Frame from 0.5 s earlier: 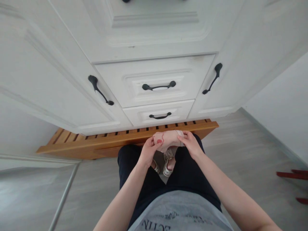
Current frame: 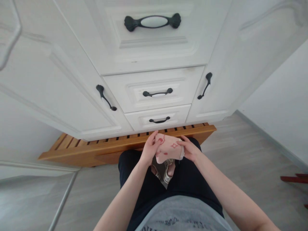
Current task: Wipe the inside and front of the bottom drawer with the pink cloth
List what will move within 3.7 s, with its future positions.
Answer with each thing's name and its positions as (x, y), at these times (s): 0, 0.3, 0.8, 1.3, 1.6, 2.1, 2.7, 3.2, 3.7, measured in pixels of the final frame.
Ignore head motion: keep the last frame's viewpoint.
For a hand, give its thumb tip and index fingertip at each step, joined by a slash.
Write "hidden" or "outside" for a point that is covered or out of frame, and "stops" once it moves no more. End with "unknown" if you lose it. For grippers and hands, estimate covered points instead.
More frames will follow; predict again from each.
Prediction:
pink printed cloth: (169, 147) (173, 134) (178, 145) (178, 149) (172, 140) (164, 145) (174, 147) (172, 148) (174, 154)
left hand: (161, 141)/(157, 131) (159, 141)/(151, 128) (157, 141)/(160, 138) (143, 129)/(159, 132) (165, 142)/(168, 139) (165, 139)/(164, 139) (165, 140)/(161, 139) (163, 146)/(166, 145) (165, 150)/(160, 143)
right hand: (177, 142)/(180, 134) (181, 140)/(181, 130) (190, 137)/(187, 130) (187, 128)/(187, 125) (183, 125)/(178, 127) (175, 146)/(176, 136) (173, 141)/(170, 139) (174, 142)/(173, 142) (176, 151)/(171, 149)

